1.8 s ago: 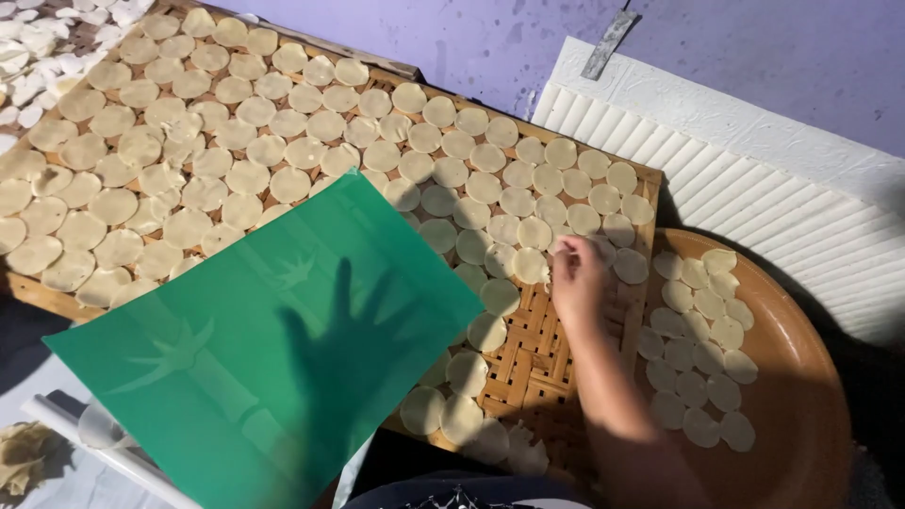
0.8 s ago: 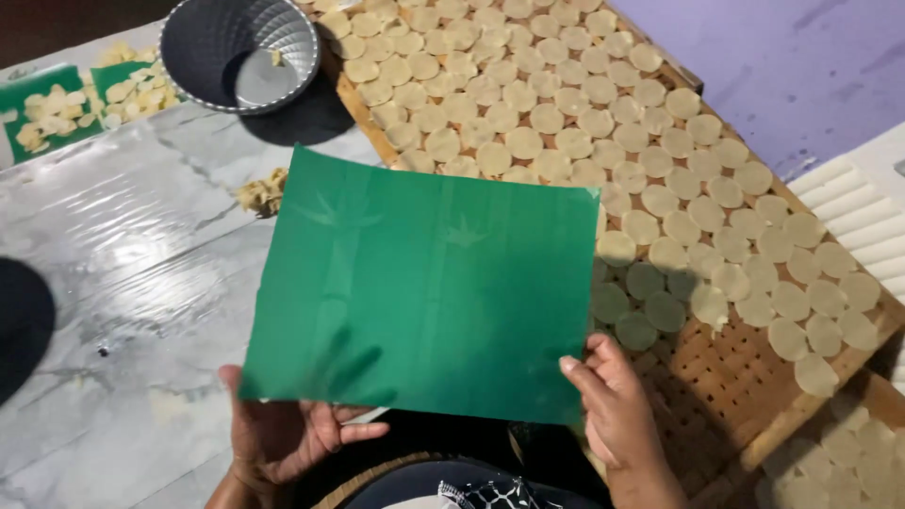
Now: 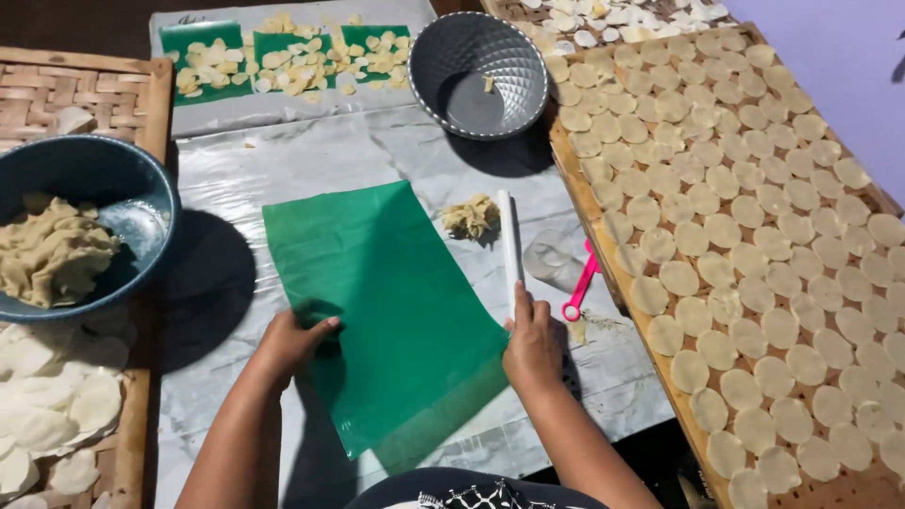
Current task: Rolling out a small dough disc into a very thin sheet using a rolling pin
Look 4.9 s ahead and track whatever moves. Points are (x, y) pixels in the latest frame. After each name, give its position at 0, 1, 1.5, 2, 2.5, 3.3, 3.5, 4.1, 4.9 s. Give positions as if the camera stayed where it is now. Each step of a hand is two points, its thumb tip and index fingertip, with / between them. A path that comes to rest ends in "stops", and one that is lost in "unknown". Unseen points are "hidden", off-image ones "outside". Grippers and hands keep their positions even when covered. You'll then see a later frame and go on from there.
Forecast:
green plastic sheet: (382, 311) (392, 312) (392, 312) (392, 312) (371, 304) (373, 299) (371, 294) (362, 304) (362, 304)
small piece of dough: (471, 216) (455, 229) (447, 236) (471, 253) (410, 340) (390, 310) (384, 301) (370, 337) (370, 337)
white rolling pin: (511, 260) (565, 357) (565, 357) (565, 357) (565, 357) (573, 353) (550, 350) (413, 329) (410, 340)
left hand: (348, 321)/(332, 317) (433, 356)/(405, 308) (431, 350)/(406, 305) (424, 336)/(395, 296) (349, 324)/(326, 293) (404, 316)/(396, 276) (416, 310)/(371, 267) (355, 333)/(347, 304) (331, 337)/(311, 293)
right hand: (518, 332)/(522, 287) (432, 233)/(448, 200) (439, 258)/(453, 214) (470, 277)/(469, 239) (461, 351)/(484, 297) (567, 362)/(579, 329) (551, 361)/(555, 328) (404, 349)/(399, 326) (406, 318)/(432, 326)

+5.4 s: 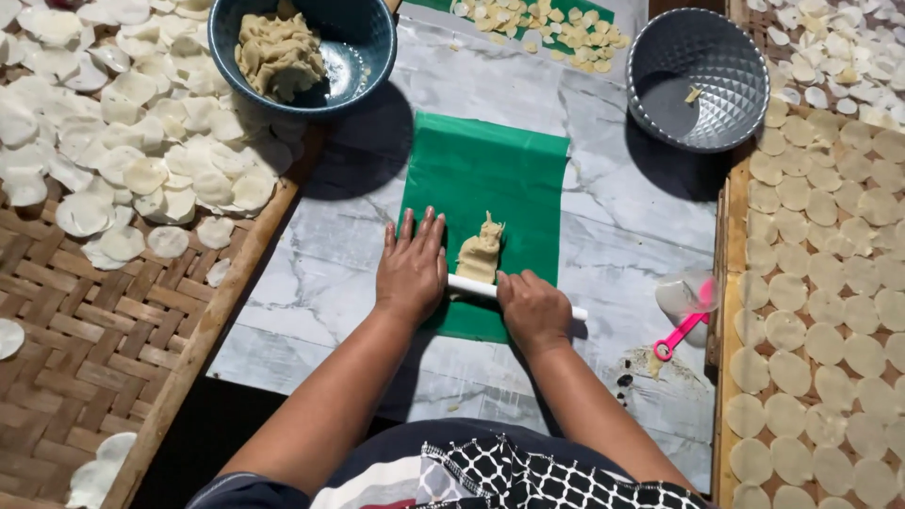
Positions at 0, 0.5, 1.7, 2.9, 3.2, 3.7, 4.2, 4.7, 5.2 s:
white rolling pin: (501, 293) (491, 268) (501, 268) (488, 252) (481, 273) (487, 279) (483, 278) (479, 312) (474, 320)
left hand: (442, 246)/(440, 209) (451, 230)/(452, 191) (450, 229)/(458, 192) (449, 215)/(443, 173) (443, 243)/(440, 206) (446, 241)/(433, 213) (444, 243)/(438, 211) (435, 271)/(433, 232) (434, 284)/(429, 239)
right hand: (503, 268)/(517, 289) (507, 261)/(539, 237) (506, 280)/(510, 248) (512, 235)/(544, 216) (503, 265)/(531, 237) (510, 264)/(530, 246) (500, 266)/(530, 240) (479, 321)/(491, 295) (480, 317)/(508, 279)

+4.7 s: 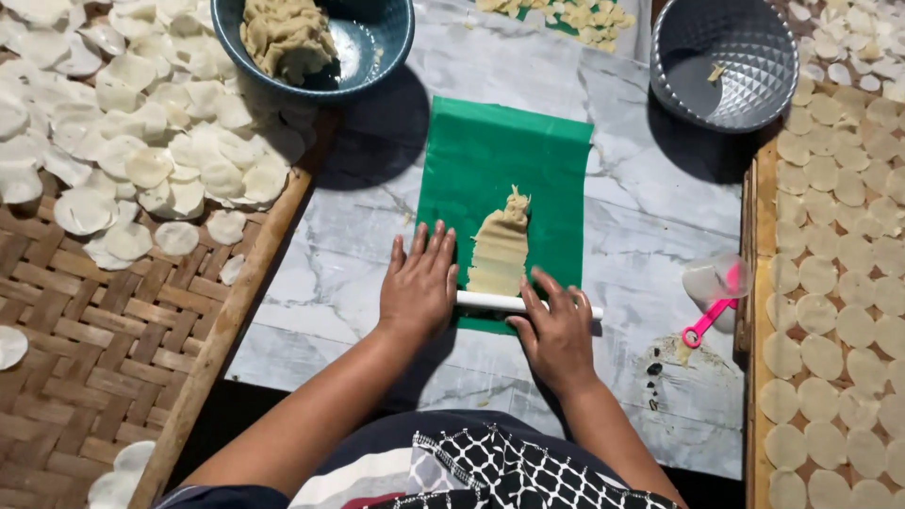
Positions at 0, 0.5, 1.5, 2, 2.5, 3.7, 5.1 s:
white rolling pin: (509, 303) (505, 312) (502, 278) (502, 239) (503, 285) (495, 338) (503, 202)
left hand: (461, 261)/(457, 221) (461, 275)/(454, 228) (465, 266)/(457, 225) (473, 183)/(450, 145) (474, 228)/(457, 186) (448, 331)/(438, 285) (461, 199)/(478, 183)
right hand: (508, 312)/(520, 284) (510, 308)/(538, 267) (518, 276)/(553, 237) (521, 201)/(559, 170) (545, 237)/(563, 213) (530, 341)/(552, 299) (535, 225)/(542, 183)

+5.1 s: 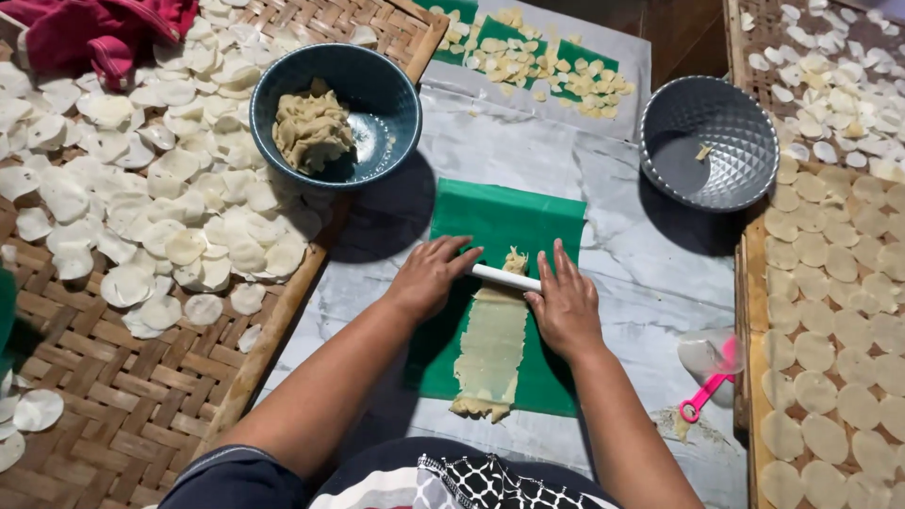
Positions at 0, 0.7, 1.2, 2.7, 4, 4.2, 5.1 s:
small piece of dough: (493, 338) (493, 338) (493, 338) (493, 338) (493, 338) (493, 338) (493, 318)
white rolling pin: (501, 277) (496, 310) (492, 301) (498, 271) (484, 357) (488, 343) (492, 288)
left hand: (461, 274)/(477, 260) (467, 317)/(464, 278) (461, 300)/(460, 261) (480, 235)/(471, 202) (449, 341)/(446, 300) (458, 324)/(448, 287) (464, 206)/(446, 178)
right hand: (531, 298)/(537, 260) (512, 340)/(541, 299) (516, 324)/(539, 289) (533, 261)/(544, 279) (516, 369)/(542, 334) (517, 342)/(544, 313) (576, 244)/(598, 234)

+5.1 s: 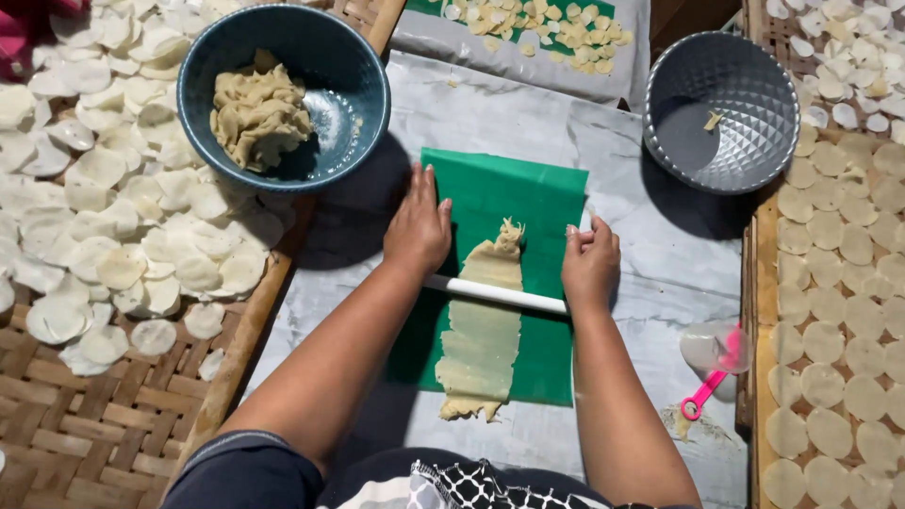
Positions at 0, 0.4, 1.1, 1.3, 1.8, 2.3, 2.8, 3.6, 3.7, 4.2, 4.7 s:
white rolling pin: (481, 291) (489, 298) (487, 298) (498, 247) (499, 239) (494, 241) (490, 255) (493, 244) (493, 250) (493, 271) (488, 289)
left hand: (446, 201)/(424, 169) (462, 243)/(443, 200) (458, 294)/(451, 264) (472, 252)/(478, 231) (476, 205)/(472, 172) (478, 227)/(473, 201) (473, 225)/(475, 199) (474, 210)/(467, 180) (471, 216)/(466, 184) (462, 246)/(456, 204) (461, 247)/(456, 206)
right hand: (572, 234)/(595, 223) (571, 263)/(583, 251) (515, 321)/(535, 302) (536, 275)/(550, 239) (529, 223)/(555, 197) (537, 231)/(552, 249) (533, 240)/(551, 258) (523, 239)/(547, 251) (526, 242)/(547, 259) (532, 270)/(549, 240) (532, 268)/(555, 241)

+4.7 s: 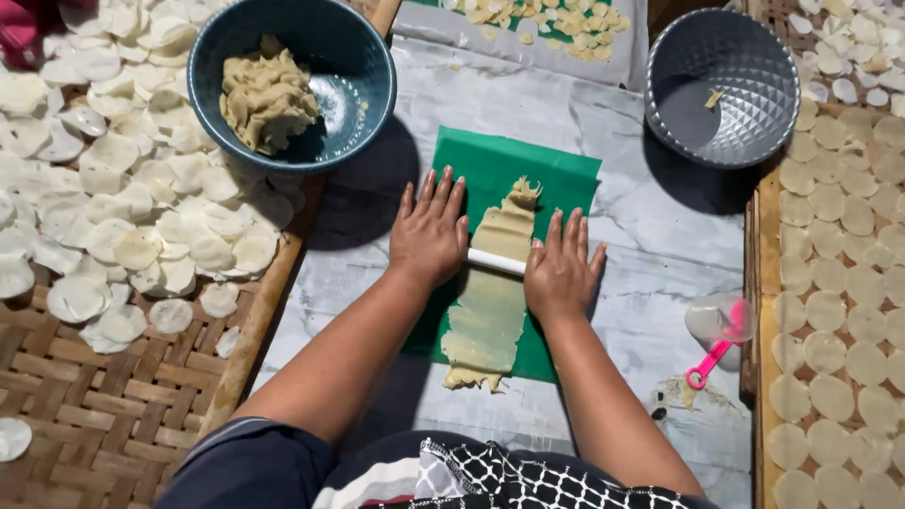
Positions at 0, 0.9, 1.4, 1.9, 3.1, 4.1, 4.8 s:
white rolling pin: (495, 262) (490, 296) (498, 228) (488, 266) (510, 211) (511, 206) (503, 210)
left hand: (469, 218)/(463, 179) (455, 280)/(448, 241) (486, 162)/(472, 126) (466, 231)/(449, 190) (484, 191)/(478, 155) (492, 174)/(478, 135) (479, 173)/(466, 133)
right hand: (538, 240)/(561, 214) (514, 311)/(541, 273) (538, 186)/(560, 154) (519, 279)/(532, 245) (530, 226)/(552, 190) (537, 228)/(547, 214) (530, 207)/(561, 173)

